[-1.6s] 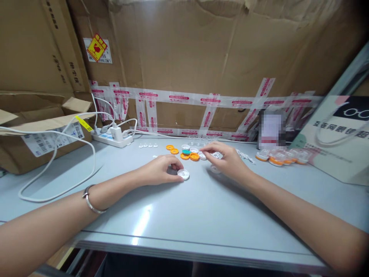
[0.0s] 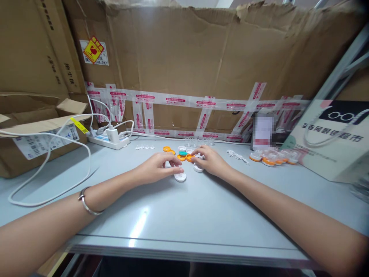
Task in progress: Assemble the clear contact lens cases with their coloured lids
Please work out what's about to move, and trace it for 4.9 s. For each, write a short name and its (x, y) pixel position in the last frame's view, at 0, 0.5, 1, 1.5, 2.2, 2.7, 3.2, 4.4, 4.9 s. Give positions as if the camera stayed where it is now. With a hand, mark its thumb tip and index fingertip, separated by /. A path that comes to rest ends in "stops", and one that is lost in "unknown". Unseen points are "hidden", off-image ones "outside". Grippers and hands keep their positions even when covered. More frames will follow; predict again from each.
orange lid: (190, 158) (191, 153) (188, 161) (185, 165) (182, 168) (183, 172) stops
left hand: (184, 170)/(183, 168) (179, 156)/(182, 157) (185, 159)/(186, 159) (184, 163)/(183, 164) (179, 167)/(177, 169) (179, 170)/(178, 173) (177, 171)/(180, 175) (178, 172)/(181, 180) (179, 173)/(182, 179)
right hand: (193, 158)/(191, 158) (194, 150)/(193, 155) (189, 151)/(186, 161) (185, 159)/(186, 163) (182, 181)/(188, 166) (181, 179)/(188, 165) (182, 180)/(187, 165) (188, 179)/(190, 173) (186, 179)/(188, 171)

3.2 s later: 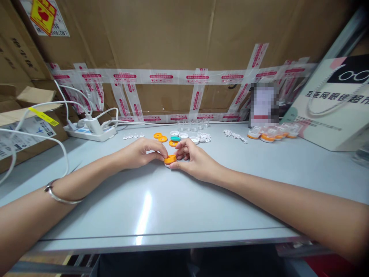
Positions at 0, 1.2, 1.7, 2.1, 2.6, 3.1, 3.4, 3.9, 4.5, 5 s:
white round cap base: (171, 165) hidden (171, 165) (173, 164) (176, 146) (180, 147) (179, 145) (176, 147) stops
orange lid: (170, 160) (173, 160) (171, 160) (172, 158) (172, 142) (173, 145) (173, 144) (170, 147) stops
left hand: (164, 158)/(168, 162) (165, 159)/(170, 167) (165, 160)/(170, 166) (174, 168)/(174, 161) (171, 151)/(171, 145) (172, 152)/(180, 137) (170, 156)/(180, 135) (173, 155)/(176, 144) (171, 157)/(172, 143) (168, 157)/(174, 142)
right hand: (170, 167)/(176, 150) (178, 166)/(179, 158) (175, 165)/(177, 156) (178, 163)/(178, 155) (180, 148)/(175, 149) (182, 144)/(173, 144) (181, 142)/(173, 140) (178, 144)/(171, 146) stops

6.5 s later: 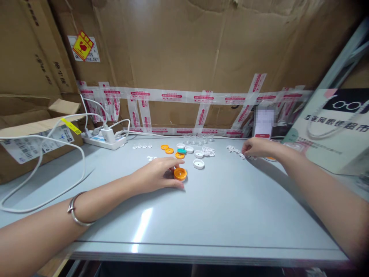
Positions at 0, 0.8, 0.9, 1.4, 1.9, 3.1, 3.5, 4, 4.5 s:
white lens basket holder: (243, 155) (189, 151) (190, 150) (163, 167) (165, 178) (198, 164) (195, 164) (196, 164) (190, 157)
white lattice basket cover: hidden hidden hidden (215, 153) (212, 153) (208, 161) (198, 163) (198, 162) (202, 153)
left hand: (183, 189)/(187, 164) (190, 163)/(193, 142) (191, 160)/(195, 141) (169, 179)/(164, 160) (169, 185)/(161, 168) (202, 173)/(201, 157) (199, 173)/(196, 158) (202, 176)/(199, 161) (194, 169)/(195, 149)
right hand: (248, 156)/(245, 156) (193, 142)/(200, 142) (194, 142)/(201, 141) (215, 148)/(218, 147) (212, 153)/(215, 153) (204, 169)/(188, 157) (202, 162)/(188, 158) (199, 158)/(192, 157) (206, 149)/(196, 155)

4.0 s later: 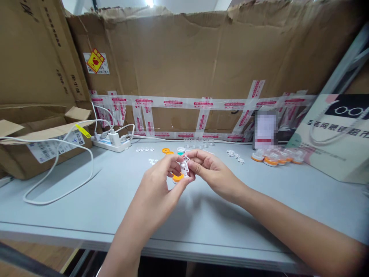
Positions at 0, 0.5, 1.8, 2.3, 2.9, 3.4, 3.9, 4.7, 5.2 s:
white lens basket holder: (184, 167) (178, 160) (185, 156) (185, 157) (186, 160) (183, 159) stops
white lattice basket cover: (186, 165) (189, 157) (187, 156) (186, 156) (186, 160) (184, 159) stops
left hand: (189, 177)/(187, 164) (180, 170)/(182, 153) (187, 164)/(187, 152) (188, 163)/(186, 151) (186, 167)/(187, 156) (186, 165)/(186, 155) (186, 164)/(184, 156) (187, 168)/(187, 154) (185, 165)/(185, 156)
right hand: (186, 161)/(182, 160) (193, 154)/(185, 159) (191, 152)/(186, 159) (190, 151)/(185, 156) (188, 155)/(185, 155) (189, 156)/(185, 154) (185, 157)/(186, 154) (189, 158)/(187, 149) (185, 158)/(184, 149)

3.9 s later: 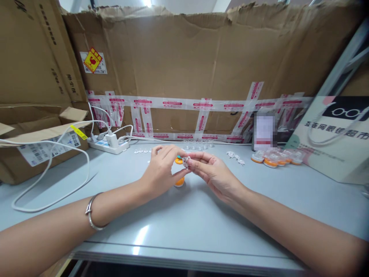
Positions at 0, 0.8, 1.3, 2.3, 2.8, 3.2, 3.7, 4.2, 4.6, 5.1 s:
white lattice basket cover: hidden hidden hidden hidden (213, 158) (217, 160) (197, 151) (193, 156) (191, 156) (189, 154)
left hand: (189, 167)/(187, 159) (190, 172)/(191, 157) (188, 168)/(188, 159) (191, 173)/(193, 156) (187, 168)/(188, 154) (187, 170)/(189, 154) (189, 171)/(194, 154) (192, 178)/(200, 163) (190, 169)/(194, 154) (189, 164)/(192, 148)
right hand: (189, 160)/(189, 156) (193, 162)/(190, 151) (189, 161)/(187, 151) (188, 162)/(181, 157) (214, 156)/(212, 153) (222, 162)/(217, 164) (197, 151)/(199, 150) (191, 156)/(191, 156) (194, 153)/(189, 152) (193, 155)/(190, 152)

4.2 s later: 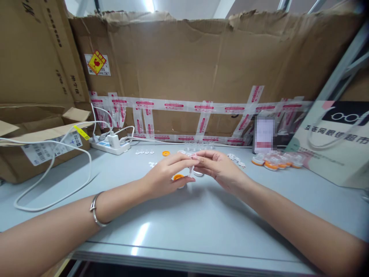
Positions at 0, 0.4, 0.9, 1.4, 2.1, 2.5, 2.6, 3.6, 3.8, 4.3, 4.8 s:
white lens basket holder: (191, 168) (188, 162) (188, 158) (188, 160) (186, 163) (186, 166) (187, 166) (181, 174) stops
white lattice basket cover: hidden (187, 162) (186, 157) (187, 160) (186, 163) (186, 166) (187, 166) (181, 174) stops
white lattice basket cover: (194, 157) (193, 157) (191, 155) (190, 160) (187, 163) (187, 166) (188, 166) (181, 173) stops
left hand: (194, 179)/(202, 164) (192, 170)/(196, 155) (191, 165)/(194, 150) (189, 167)/(193, 154) (188, 168)/(192, 160) (188, 169)/(194, 161) (191, 171)/(195, 161) (184, 188)/(181, 179) (184, 187)/(182, 179) stops
right hand: (193, 157)/(192, 157) (195, 155)/(190, 153) (194, 156)/(192, 154) (193, 156)/(188, 161) (190, 162)/(184, 164) (189, 162)/(183, 164) (188, 162)/(183, 164) (180, 175)/(179, 171) stops

